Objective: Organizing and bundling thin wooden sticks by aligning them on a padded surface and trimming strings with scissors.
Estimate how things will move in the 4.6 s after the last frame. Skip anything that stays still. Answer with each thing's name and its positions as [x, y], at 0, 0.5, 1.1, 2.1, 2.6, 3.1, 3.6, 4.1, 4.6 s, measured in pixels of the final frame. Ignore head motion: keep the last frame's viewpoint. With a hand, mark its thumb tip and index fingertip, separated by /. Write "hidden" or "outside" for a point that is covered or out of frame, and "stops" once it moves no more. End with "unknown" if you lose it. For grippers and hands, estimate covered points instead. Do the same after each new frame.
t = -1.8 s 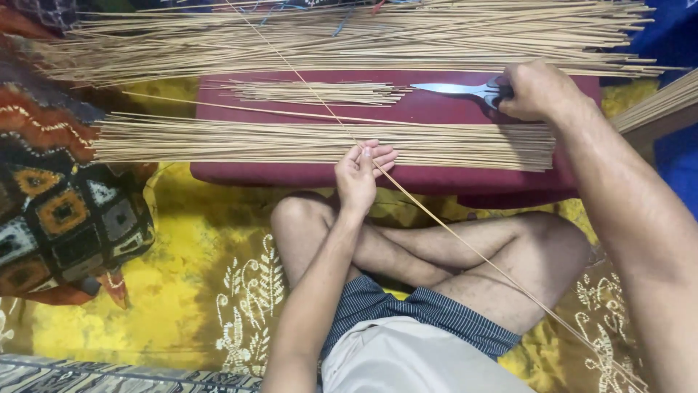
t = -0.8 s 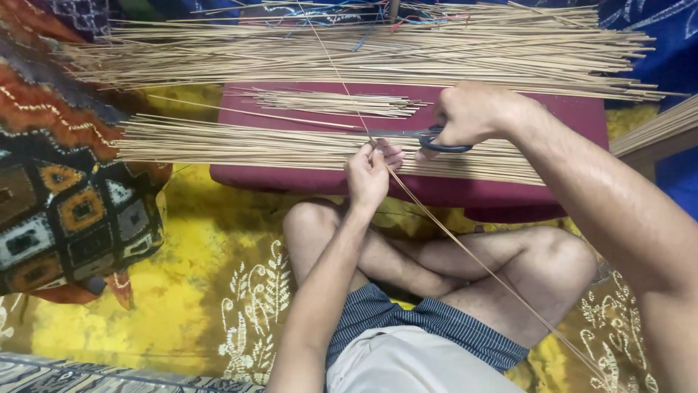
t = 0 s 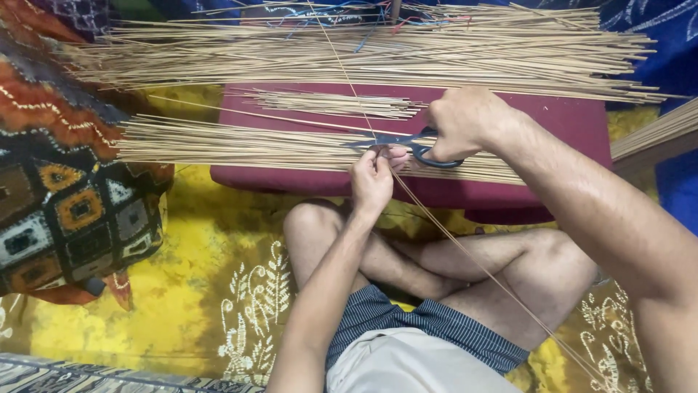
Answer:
black-handled scissors: [406, 142] [407, 142] [433, 110] [485, 104] stops
pair of long thin wooden sticks: [467, 254] [468, 257] [482, 274] [474, 176] [578, 181] [529, 159] [439, 158] [355, 164] hidden
left hand: [381, 153]/[391, 145] [383, 156]/[394, 147] [395, 156]/[403, 148] [299, 102]/[307, 91] [414, 160]/[420, 143] [352, 151]/[353, 153] [400, 158]/[402, 159] [421, 161]/[423, 162] [419, 148]/[423, 149]
right hand: [426, 158]/[451, 140] [435, 154]/[449, 141] [442, 140]/[470, 114] [444, 161]/[441, 178] [445, 163]/[439, 167] [498, 157]/[492, 159] [474, 162]/[474, 168] [467, 163]/[466, 167] [574, 155]/[574, 144]

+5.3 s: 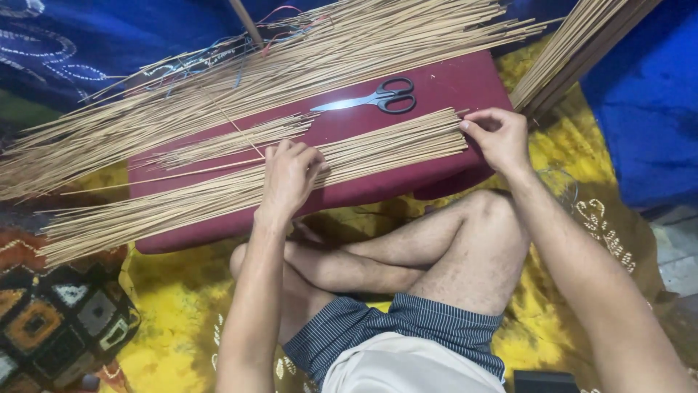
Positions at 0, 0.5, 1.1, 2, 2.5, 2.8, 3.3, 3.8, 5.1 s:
left hand: [324, 167]/[321, 166] [318, 166]/[316, 163] [278, 194]/[269, 184] [263, 188]/[253, 179] [246, 209]/[237, 205] [254, 204]/[250, 204] [257, 195]/[253, 197] [251, 198]/[246, 197] [242, 174]/[237, 174]
right hand: [464, 129]/[465, 117] [460, 129]/[480, 98] [445, 142]/[458, 109] [365, 158]/[362, 137] [325, 183]/[323, 176] [328, 176]/[327, 176] [355, 167]/[357, 169] [344, 170]/[347, 172] [279, 135]/[279, 130]

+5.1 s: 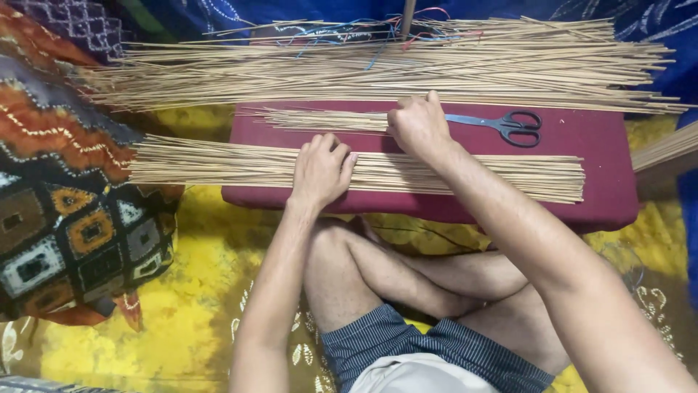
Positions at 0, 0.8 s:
left hand: [352, 158]/[345, 155] [353, 120]/[349, 117]
right hand: [392, 130]/[394, 125] [426, 101]/[427, 96]

